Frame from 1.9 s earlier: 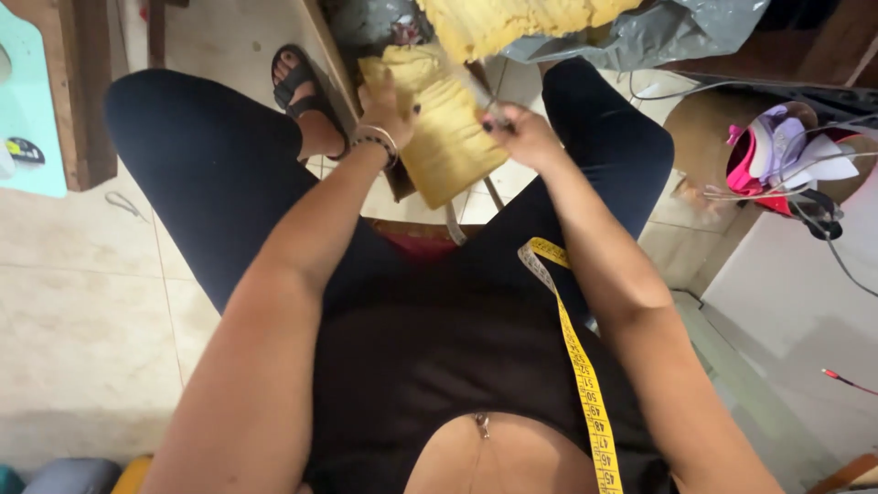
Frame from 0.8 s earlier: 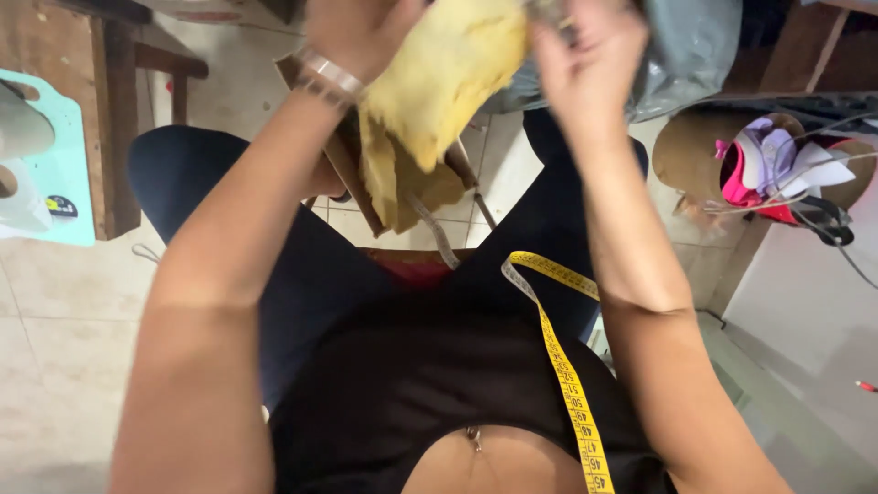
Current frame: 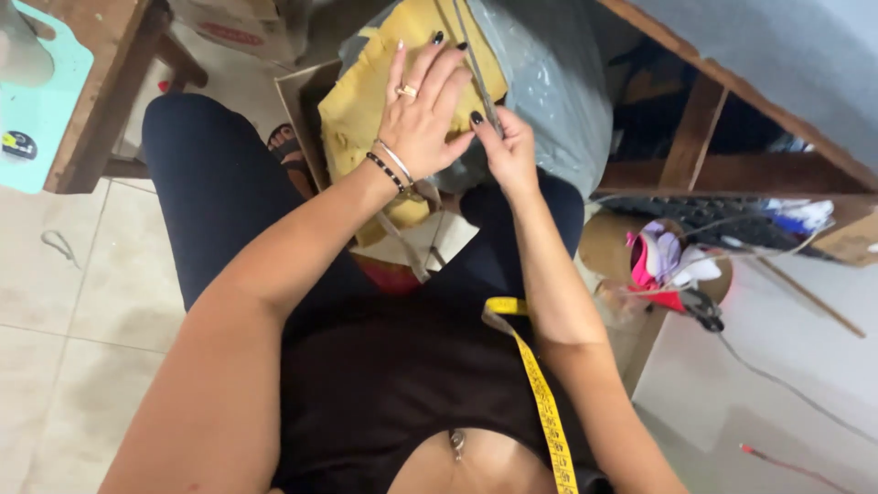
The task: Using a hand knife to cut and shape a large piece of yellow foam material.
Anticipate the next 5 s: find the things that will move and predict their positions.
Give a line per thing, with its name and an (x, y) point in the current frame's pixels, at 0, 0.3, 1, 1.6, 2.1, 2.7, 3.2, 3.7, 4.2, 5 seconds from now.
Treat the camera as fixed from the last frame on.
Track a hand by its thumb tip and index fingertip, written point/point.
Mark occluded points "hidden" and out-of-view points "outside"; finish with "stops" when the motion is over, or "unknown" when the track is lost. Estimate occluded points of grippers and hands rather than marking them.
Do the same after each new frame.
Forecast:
large yellow foam sheet: (405, 85) (407, 80) (396, 100) (397, 95) (397, 105) (395, 109) (396, 100) (401, 105) (395, 95) (396, 89)
long metal hand knife: (476, 75) (471, 75) (459, 73) (449, 67) (413, 53) (398, 61) (430, 84) (445, 106) (421, 111) (440, 105)
left hand: (474, 127)/(466, 76) (449, 116)/(469, 75) (458, 131)/(451, 121) (407, 70)/(390, 99) (416, 73)/(407, 100) (413, 86)/(404, 102) (406, 79)/(393, 102) (393, 67)/(380, 92) (371, 63)/(367, 94) (385, 74)/(388, 106)
right hand: (476, 119)/(476, 125) (508, 115)/(498, 109) (481, 136)/(476, 99) (474, 120)/(468, 81) (459, 93)/(433, 61) (426, 79)/(399, 54) (468, 117)/(443, 92) (489, 151)/(464, 120) (462, 172)/(443, 141) (480, 169)/(468, 134)

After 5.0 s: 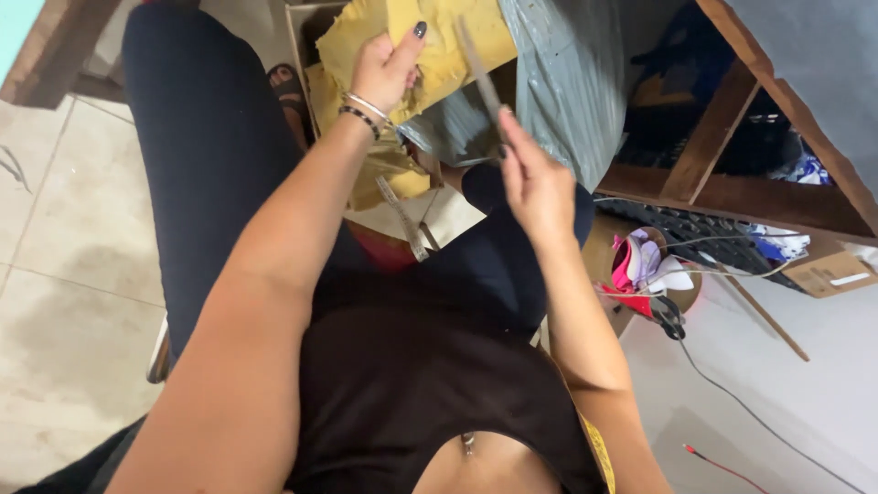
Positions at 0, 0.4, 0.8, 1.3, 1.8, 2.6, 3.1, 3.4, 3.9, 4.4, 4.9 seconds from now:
large yellow foam sheet: (423, 49) (418, 50) (412, 53) (422, 50) (421, 58) (417, 46) (420, 44) (423, 40) (415, 56) (404, 58) (414, 59)
long metal hand knife: (481, 77) (442, 44) (427, 43) (467, 165) (462, 83) (454, 112) (416, 126) (420, 99) (427, 40) (395, 24) (453, 115)
left hand: (419, 30)/(416, 66) (422, 40)/(414, 76) (402, 33)/(399, 72) (408, 29)/(379, 59) (409, 48)/(384, 64) (378, 14)/(352, 31) (436, 19)/(417, 8) outside (383, 3)/(390, 32) (370, 10)/(369, 38) (374, 11)/(373, 28)
right hand: (510, 153)/(506, 114) (480, 116)/(466, 78) (464, 99)/(450, 63) (494, 220)/(485, 192) (492, 130)/(479, 96) (476, 172)/(471, 141) (445, 166)/(426, 128) (433, 171)/(422, 132) (466, 111)/(450, 72) (436, 70)/(405, 34) (482, 184)/(474, 152)

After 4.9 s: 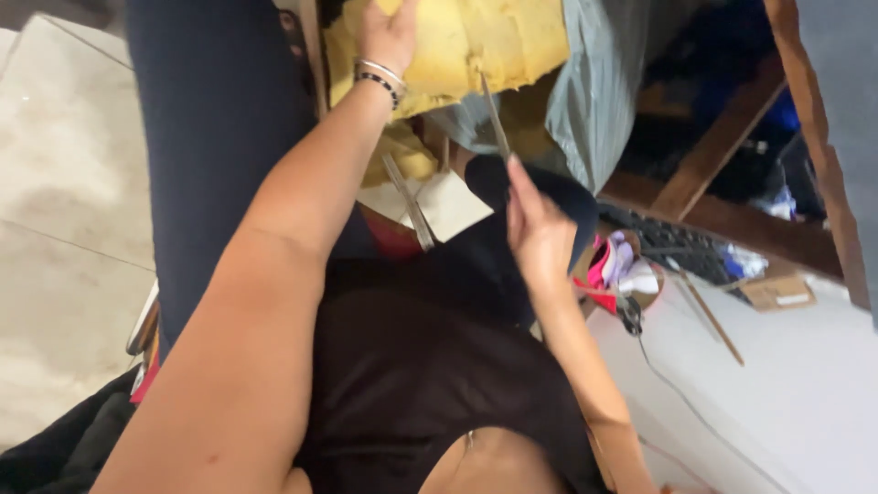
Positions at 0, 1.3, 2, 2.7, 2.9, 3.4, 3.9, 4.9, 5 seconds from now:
large yellow foam sheet: (450, 47) (454, 58) (440, 62) (434, 67) (435, 54) (444, 65) (442, 70) (439, 80) (436, 79)
long metal hand knife: (495, 121) (474, 93) (455, 35) (435, 30) (430, 28) (441, 62) (452, 69) (475, 101) (467, 84)
left hand: outside/(409, 5) (451, 97)/outside (446, 36)/(406, 32) (417, 45)/(411, 52) (416, 33)/(406, 25) (399, 47)/(391, 47) unknown
right hand: (512, 195)/(512, 163) (493, 168)/(491, 131) (487, 98)/(476, 59) (467, 96)/(444, 49) (458, 84)/(437, 43) (494, 140)/(460, 93) (473, 135)/(465, 96) (492, 167)/(482, 125) (485, 154)/(475, 107)

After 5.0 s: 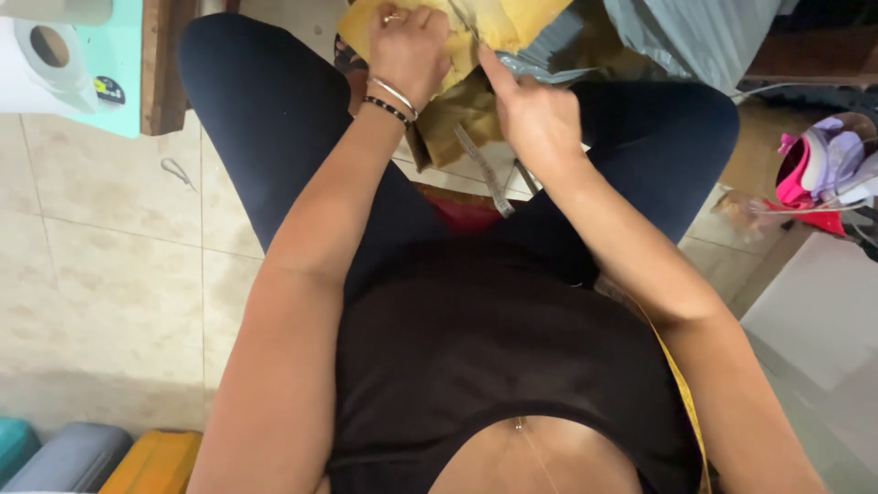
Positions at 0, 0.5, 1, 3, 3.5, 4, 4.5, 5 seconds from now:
large yellow foam sheet: (453, 30) (456, 47) (453, 39) outside outside outside outside outside
long metal hand knife: (469, 25) (502, 101) (475, 30) hidden hidden hidden outside outside
left hand: (430, 39)/(431, 32) (420, 35)/(415, 17) (420, 39)/(422, 21) outside outside outside outside outside
right hand: (520, 93)/(484, 48) (540, 160)/(525, 127) (525, 88)/(489, 53) unknown

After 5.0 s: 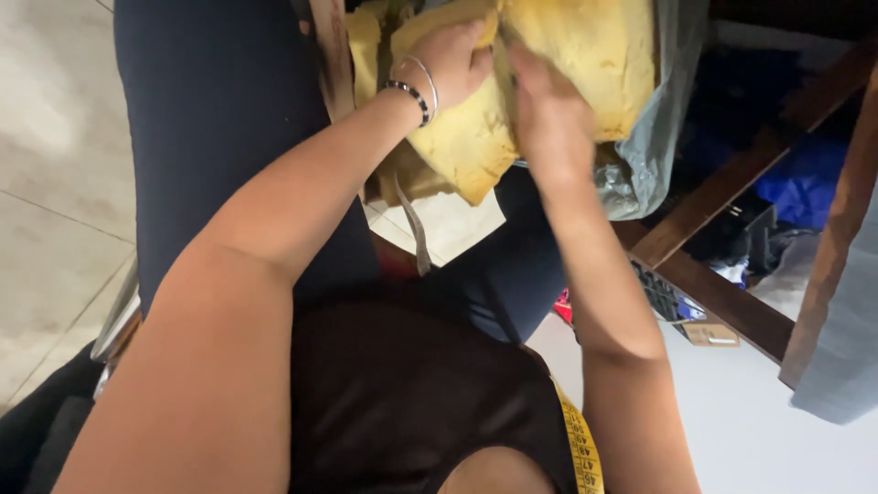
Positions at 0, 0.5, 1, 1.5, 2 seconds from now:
large yellow foam sheet: (521, 80) (512, 87) (501, 78) (507, 84) (465, 92)
long metal hand knife: (506, 30) (476, 60) (476, 56) (507, 92) (537, 130)
left hand: (483, 42)/(477, 44) (463, 61)/(455, 64) (452, 53)/(446, 50) (482, 65)/(472, 40) (448, 102)/(483, 92)
right hand: (524, 77)/(512, 41) (491, 82)/(483, 53) (495, 100)/(489, 76) (529, 169)/(529, 143) (550, 190)/(552, 166)

